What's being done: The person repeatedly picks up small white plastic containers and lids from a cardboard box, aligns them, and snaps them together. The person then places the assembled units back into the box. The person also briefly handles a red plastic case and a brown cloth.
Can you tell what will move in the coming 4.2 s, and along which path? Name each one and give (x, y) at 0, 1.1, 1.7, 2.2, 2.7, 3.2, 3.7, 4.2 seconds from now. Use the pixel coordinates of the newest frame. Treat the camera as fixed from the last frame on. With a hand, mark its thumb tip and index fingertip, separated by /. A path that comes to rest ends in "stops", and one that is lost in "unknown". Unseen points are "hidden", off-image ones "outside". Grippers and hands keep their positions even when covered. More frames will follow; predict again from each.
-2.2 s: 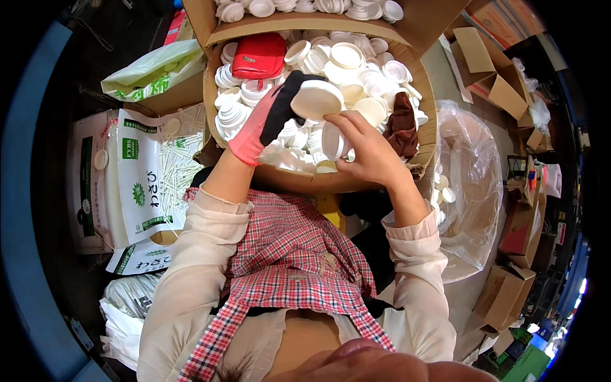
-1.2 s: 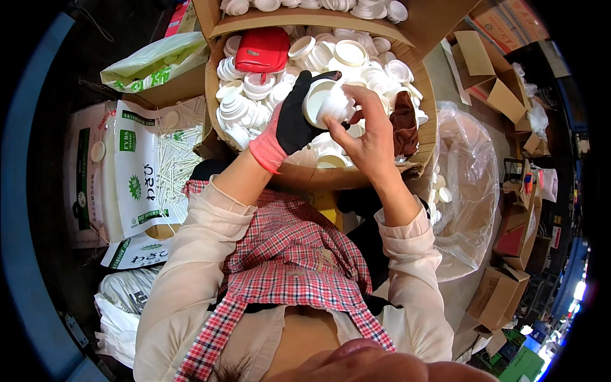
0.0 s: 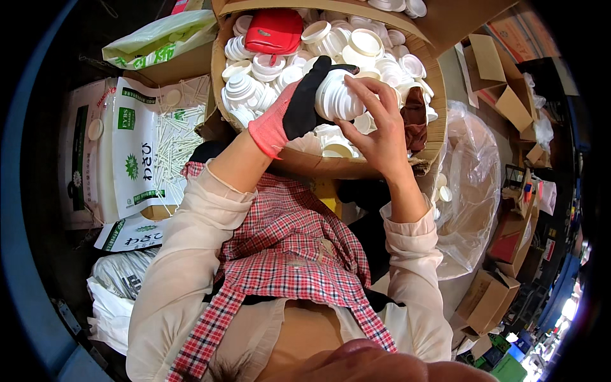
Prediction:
cream round lid: (334, 92) (368, 98) hidden hidden hidden hidden hidden hidden
white stepped plastic container: (341, 97) (358, 96) hidden hidden hidden hidden hidden hidden
cream round lid: hidden hidden (361, 124) (363, 122) (335, 76) (329, 73) (337, 80) (338, 84)
left hand: (346, 115)/(347, 71) (357, 109)/(351, 81) (337, 130)/(336, 113) (348, 104)/(352, 104) (343, 103)/(336, 62) (303, 53)/(338, 47) (339, 76)/(347, 55) (337, 80)/(355, 67)
right hand: (345, 121)/(347, 80) (388, 73)/(362, 81) (433, 178)/(442, 185) (373, 127)/(377, 109) (372, 145)/(369, 135) (380, 93)/(382, 74) (371, 109)/(380, 80) (354, 119)/(376, 80)

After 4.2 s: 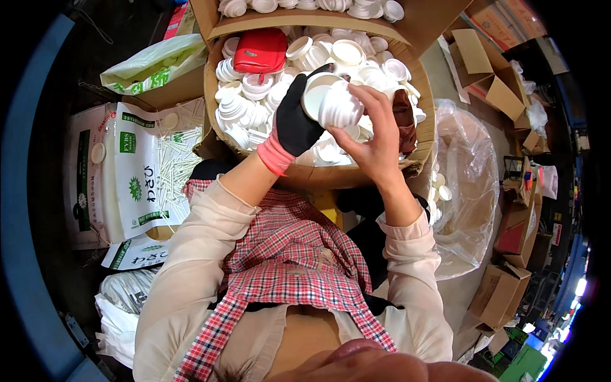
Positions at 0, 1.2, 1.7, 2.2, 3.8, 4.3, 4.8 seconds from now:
cream round lid: (322, 95) (352, 113) (339, 108) hidden hidden hidden hidden
cream round lid: hidden hidden hidden (351, 132) (304, 95) (331, 99) (296, 83)
white stepped plastic container: hidden hidden hidden hidden (352, 105) (344, 137) (361, 104)
left hand: (318, 92)/(335, 77) (352, 123)/(349, 83) (345, 111)/(346, 85) (305, 85)/(314, 77) (277, 61)/(320, 64) (311, 84)/(321, 79) (269, 59)/(315, 57)
right hand: (338, 128)/(353, 87) (386, 83)/(348, 86) (363, 93)/(350, 88) (428, 187)/(434, 185) (360, 118)/(353, 84) (354, 149)/(342, 117) (378, 103)/(360, 84)

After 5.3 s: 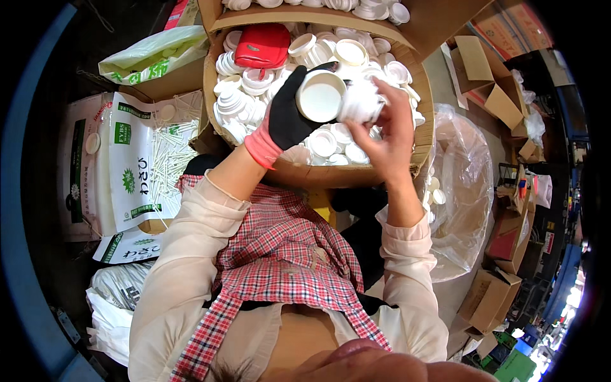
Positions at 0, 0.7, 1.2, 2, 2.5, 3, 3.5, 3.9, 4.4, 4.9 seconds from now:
cream round lid: (321, 96) (326, 101) (354, 114) hidden hidden hidden hidden hidden hidden hidden
white stepped plastic container: (361, 101) (337, 105) (343, 114) hidden hidden hidden hidden hidden hidden hidden
cream round lid: hidden hidden hidden (367, 111) (361, 104) (293, 91) (307, 94) (326, 93) (339, 109) (329, 106)
white stepped plastic container: hidden hidden hidden hidden hidden hidden (359, 112) (360, 131) (349, 109) (337, 108)
left hand: (342, 117)/(336, 74) (336, 110)/(340, 76) (349, 130)/(354, 91) (304, 83)/(314, 71) (303, 83)/(324, 95) (271, 60)/(321, 70) (280, 58)/(331, 74) (326, 115)/(330, 83) (349, 133)/(353, 91) (344, 132)/(347, 85)
right hand: (348, 121)/(371, 81) (329, 128)/(347, 90) (378, 82)/(350, 101) (428, 174)/(430, 178) (359, 114)/(363, 111) (353, 124)/(359, 123) (347, 138)/(355, 104) (359, 150)/(354, 116) (348, 130)/(355, 94) (342, 129)/(344, 95)

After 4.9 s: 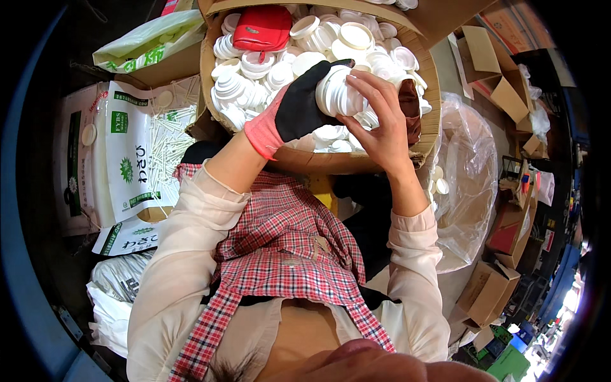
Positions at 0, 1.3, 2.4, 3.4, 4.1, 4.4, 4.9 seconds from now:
cream round lid: (334, 91) (365, 99) hidden hidden hidden hidden hidden
cream round lid: hidden hidden hidden (322, 78) (324, 81) (337, 87) (329, 86)
white stepped plastic container: hidden hidden hidden (366, 92) (391, 96) (376, 85) (378, 87)
left hand: (349, 118)/(353, 69) (345, 111)/(338, 86) (299, 54)/(310, 53) (308, 60)/(335, 50) (334, 90)/(334, 65) (311, 58)/(352, 60) (349, 113)/(345, 67)
right hand: (346, 116)/(350, 80) (382, 65)/(359, 84) (370, 77)/(370, 67) (372, 98)/(384, 96) (390, 97)/(385, 77) (387, 100)/(377, 68) (367, 107)/(381, 69)

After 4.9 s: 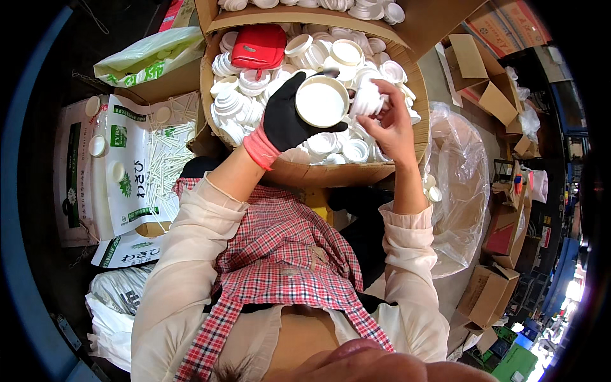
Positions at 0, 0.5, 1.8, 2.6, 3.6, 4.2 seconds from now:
cream round lid: (322, 101) (325, 101) (353, 112) hidden hidden hidden
white stepped plastic container: (368, 100) (366, 100) (341, 112) hidden hidden hidden
cream round lid: hidden hidden hidden hidden (277, 77) (295, 83)
left hand: (341, 126)/(336, 83) (338, 119)/(337, 83) (351, 126)/(350, 86) (287, 79)/(301, 74) (240, 57)/(280, 52) (276, 68)/(310, 57)
right hand: (358, 119)/(370, 83) (352, 121)/(371, 86) (377, 82)/(345, 90) (421, 179)/(428, 179) (326, 113)/(321, 90) (343, 114)/(355, 75)

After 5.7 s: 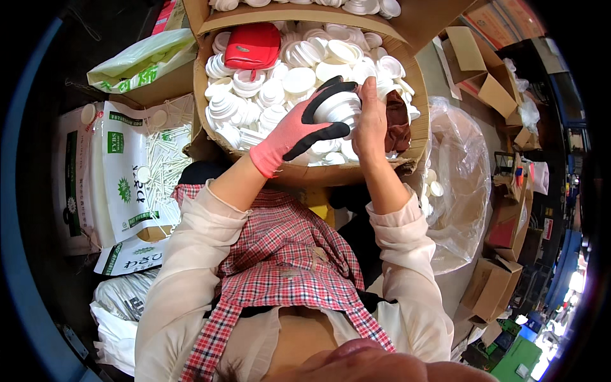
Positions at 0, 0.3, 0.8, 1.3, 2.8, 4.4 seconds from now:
cream round lid: hidden hidden hidden (330, 73) (318, 95) (353, 115)
white stepped plastic container: hidden hidden hidden hidden (373, 91) (344, 115)
left hand: (344, 128)/(347, 85) (340, 125)/(340, 89) (302, 82)/(316, 77) (304, 86)/(309, 77) (330, 126)/(333, 76) (357, 130)/(358, 94)
right hand: (370, 79)/(343, 91) (363, 76)/(344, 91) (418, 192)/(424, 192) (349, 88)/(342, 75) (359, 122)/(385, 81) (382, 77)/(353, 99)

